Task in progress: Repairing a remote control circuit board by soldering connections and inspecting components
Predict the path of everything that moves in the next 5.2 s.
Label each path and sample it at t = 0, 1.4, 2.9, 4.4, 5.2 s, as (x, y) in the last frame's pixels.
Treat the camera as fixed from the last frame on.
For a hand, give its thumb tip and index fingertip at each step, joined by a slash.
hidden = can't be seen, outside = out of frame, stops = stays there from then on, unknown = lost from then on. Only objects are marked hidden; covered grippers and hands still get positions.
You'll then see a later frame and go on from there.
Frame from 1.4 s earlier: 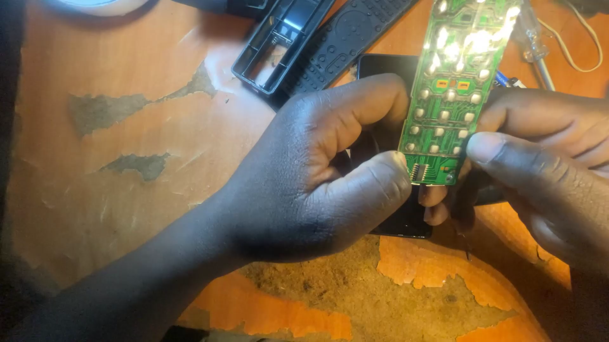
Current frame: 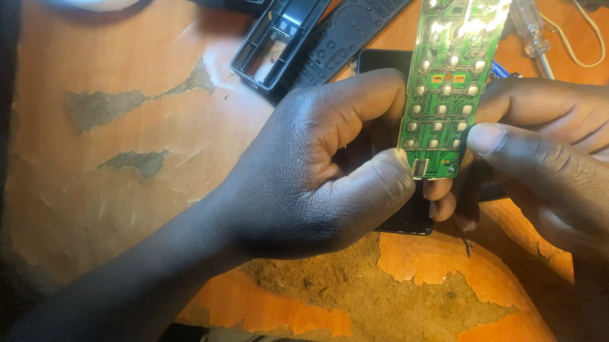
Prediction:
left hand: (409, 165)/(422, 173) (413, 159)/(415, 172) (410, 150)/(403, 170) (421, 136)/(368, 167) (431, 134)/(379, 166)
right hand: (479, 135)/(439, 166) (476, 130)/(439, 160) (476, 122)/(444, 159) (405, 185)/(405, 134) (402, 177)/(395, 128)

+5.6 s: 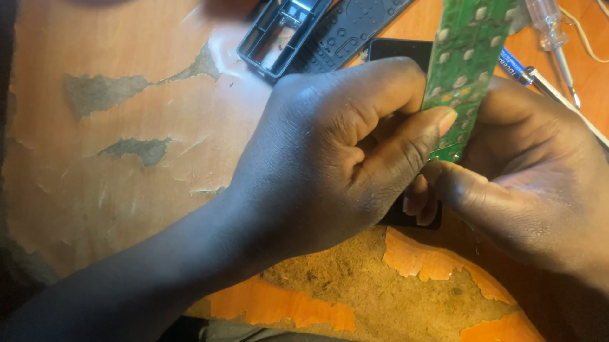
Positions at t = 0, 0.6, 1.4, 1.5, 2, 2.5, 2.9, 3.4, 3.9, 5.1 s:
green remote circuit board: (464, 71) (463, 68) (457, 68) (462, 70) (464, 71) (470, 71) (469, 72) (466, 74) (462, 73) (444, 84)
left hand: (442, 124)/(390, 152) (448, 124)/(394, 153) (443, 117)/(395, 147) (440, 119)/(393, 149) (443, 126)/(396, 155) (446, 126)/(401, 155) (444, 122)/(404, 152) (443, 120)/(404, 151) (449, 112)/(409, 145) (428, 104)/(396, 139)
right hand: (410, 169)/(404, 129) (408, 168)/(411, 137) (413, 173)/(408, 130) (411, 170)/(413, 131) (413, 172)/(411, 128) (420, 169)/(407, 129) (417, 169)/(414, 131) (427, 169)/(408, 129) (447, 153)/(408, 133) (478, 154)/(427, 161)

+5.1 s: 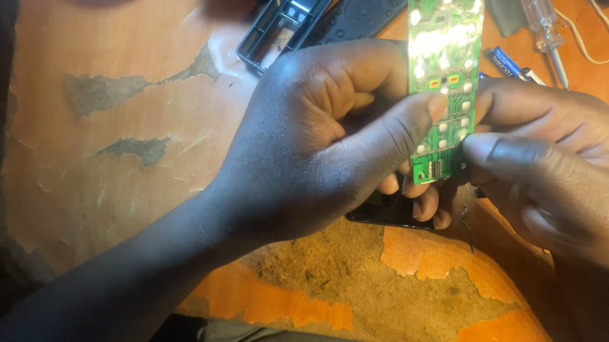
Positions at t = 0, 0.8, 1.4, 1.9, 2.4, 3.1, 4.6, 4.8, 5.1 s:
green remote circuit board: (443, 80) (447, 77) (444, 77) (459, 67) (481, 22) outside outside outside outside
left hand: (428, 99)/(397, 134) (431, 94)/(394, 128) (432, 90)/(394, 129) (445, 98)/(411, 140) (435, 139)/(419, 130) (408, 134)/(414, 110) (415, 126)/(397, 121) (420, 132)/(409, 131) (417, 129)/(410, 134)

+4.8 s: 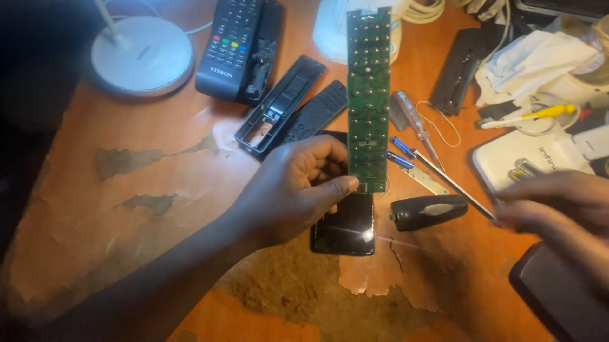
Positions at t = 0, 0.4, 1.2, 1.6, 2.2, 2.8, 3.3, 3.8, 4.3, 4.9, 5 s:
green remote circuit board: (368, 101) (376, 103) (376, 103) (374, 110) (372, 113) (375, 115) stops
left hand: (356, 186)/(349, 185) (354, 184)/(349, 186) (366, 189)/(368, 193) (367, 193)/(372, 194) (366, 191)/(369, 194) (364, 190)/(369, 189) stops
right hand: (511, 208)/(489, 196) (389, 179)/(376, 179) (401, 190)/(392, 197) (397, 189)/(389, 200) (398, 191)/(389, 200) (403, 192)/(392, 197) stops

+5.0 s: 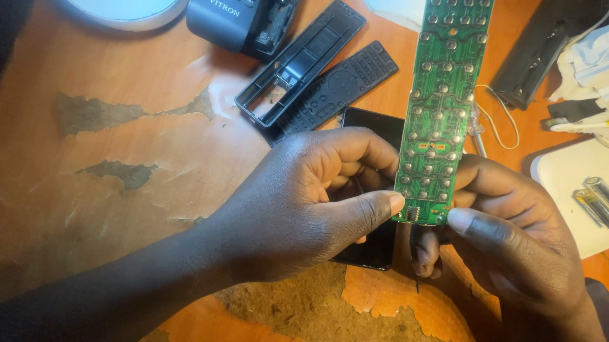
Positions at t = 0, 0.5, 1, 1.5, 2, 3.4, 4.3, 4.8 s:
green remote circuit board: (442, 101) (432, 102) (432, 104) (435, 108) (463, 114) (431, 144) (424, 162) (422, 173)
black smartphone: (368, 186) (368, 186) (368, 186) (368, 186) (368, 186) (353, 131) (328, 129) (326, 132)
left hand: (402, 203)/(409, 200) (404, 205)/(407, 194) (400, 201)/(403, 191) (397, 206)/(403, 193) (400, 219)/(398, 200) (355, 172)/(375, 133) (383, 210)/(412, 175) (382, 237)/(410, 202)
right hand: (456, 217)/(435, 213) (460, 211)/(431, 218) (455, 216)/(435, 220) (450, 221)/(427, 226) (427, 202)/(429, 226) (409, 209)/(414, 206) (437, 203)/(465, 231) outside

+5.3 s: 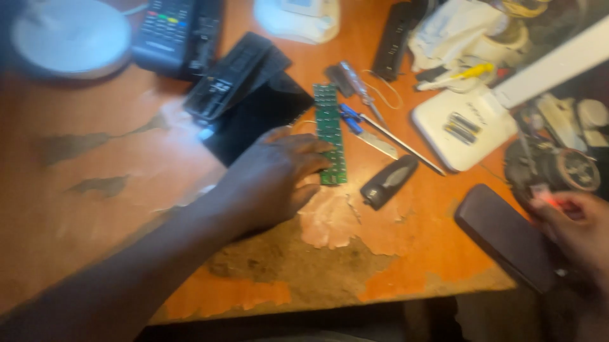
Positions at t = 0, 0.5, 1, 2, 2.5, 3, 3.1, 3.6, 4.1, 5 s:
soldering iron with red light: (545, 195) (539, 188) (528, 185) (529, 181) (519, 226) (507, 278) (523, 270) (363, 128) (371, 124) (383, 119)
short piece of solder wire: (353, 208) (353, 208) (353, 208) (353, 208) (353, 208) (344, 222) (342, 212) (332, 157) (340, 159) (337, 152)
left hand: (317, 189)/(330, 166) (320, 192)/(334, 162) (319, 194)/(334, 166) (318, 196)/(336, 164) (327, 199)/(355, 168) (342, 216)/(337, 215) (343, 207)/(339, 207) (326, 156)/(319, 162) (329, 165)/(320, 169) (332, 157)/(332, 150)
right hand: (534, 201)/(543, 200) (537, 195)/(543, 194) (529, 193)/(536, 187) (532, 191)/(537, 177) unknown

